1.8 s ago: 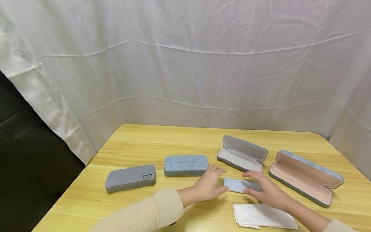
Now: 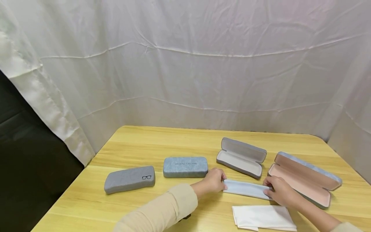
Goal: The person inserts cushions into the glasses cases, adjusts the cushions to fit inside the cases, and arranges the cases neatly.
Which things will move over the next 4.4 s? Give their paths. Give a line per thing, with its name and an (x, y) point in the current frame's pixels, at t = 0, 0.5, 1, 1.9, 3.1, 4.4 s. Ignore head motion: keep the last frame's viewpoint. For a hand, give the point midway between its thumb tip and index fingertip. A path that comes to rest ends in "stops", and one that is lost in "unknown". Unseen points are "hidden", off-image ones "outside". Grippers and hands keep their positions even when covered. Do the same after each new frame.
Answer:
light blue folded cloth: (248, 189) (248, 189) (248, 183) (245, 161) (243, 162) (245, 167)
left hand: (227, 185) (228, 184) (226, 177) (226, 154) (225, 153) (221, 156)
right hand: (264, 190) (266, 191) (267, 184) (264, 165) (259, 167) (263, 170)

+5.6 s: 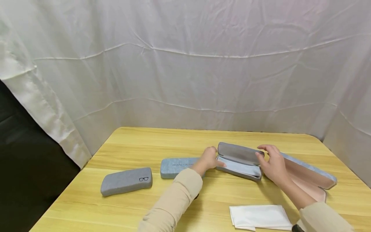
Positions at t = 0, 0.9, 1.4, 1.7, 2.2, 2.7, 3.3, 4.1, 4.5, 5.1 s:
grey glasses case with grey lining: (240, 162) (243, 166) (243, 169) (242, 171) (244, 174) (244, 177) (245, 180) (245, 182) stops
left hand: (222, 160) (226, 171) (227, 175) (227, 176) (227, 179) (226, 182) stops
right hand: (258, 151) (257, 153) (255, 155) (255, 157) (255, 161) (255, 165) (255, 166) (255, 172) (254, 174) (254, 176)

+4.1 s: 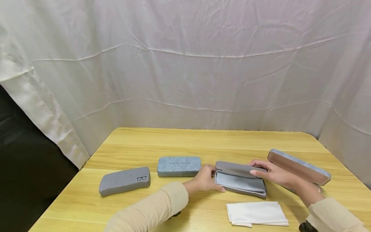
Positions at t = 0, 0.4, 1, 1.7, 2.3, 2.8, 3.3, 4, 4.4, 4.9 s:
grey glasses case with grey lining: (241, 179) (241, 180) (241, 180) (241, 180) (241, 180) (240, 179) (240, 180) (238, 177) (235, 174) (232, 169)
left hand: (222, 183) (222, 182) (222, 182) (221, 183) (222, 183) (221, 182) (222, 183) (222, 177) (220, 176) (216, 170)
right hand: (251, 170) (250, 172) (250, 173) (249, 175) (249, 176) (249, 180) (248, 183) (245, 179) (242, 175) (239, 170)

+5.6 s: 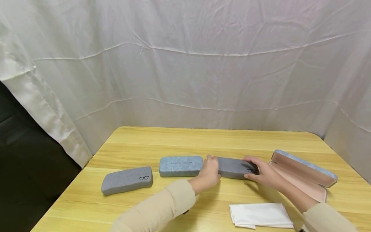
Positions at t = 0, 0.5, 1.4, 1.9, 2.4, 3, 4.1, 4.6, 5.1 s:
white folded cloth: (261, 215) (261, 215) (261, 215) (261, 215) (262, 216) (261, 213) (278, 195) (288, 189) (294, 182)
left hand: (219, 168) (223, 172) (233, 203) (240, 208) (241, 211) (238, 209) (252, 183) (263, 175) (271, 170)
right hand: (243, 167) (253, 176) (266, 202) (270, 206) (275, 211) (278, 209) unknown

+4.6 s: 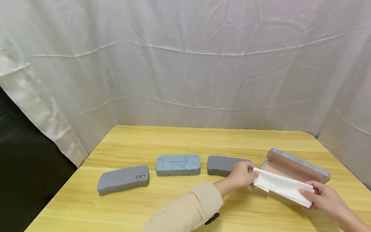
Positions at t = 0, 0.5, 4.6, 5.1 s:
white folded cloth: (282, 187) (289, 180) (292, 191) (293, 193)
left hand: (259, 174) (267, 168) (267, 195) (267, 190)
right hand: (299, 190) (305, 186) (316, 198) unknown

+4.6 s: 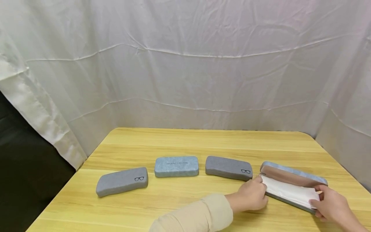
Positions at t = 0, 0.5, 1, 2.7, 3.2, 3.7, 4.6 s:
blue glasses case with pink lining: (292, 184) (292, 184) (292, 186) (291, 188) (288, 190) (286, 191) (283, 191)
left hand: (266, 196) (265, 191) (267, 187) (264, 181) (262, 187) (259, 187) (256, 189)

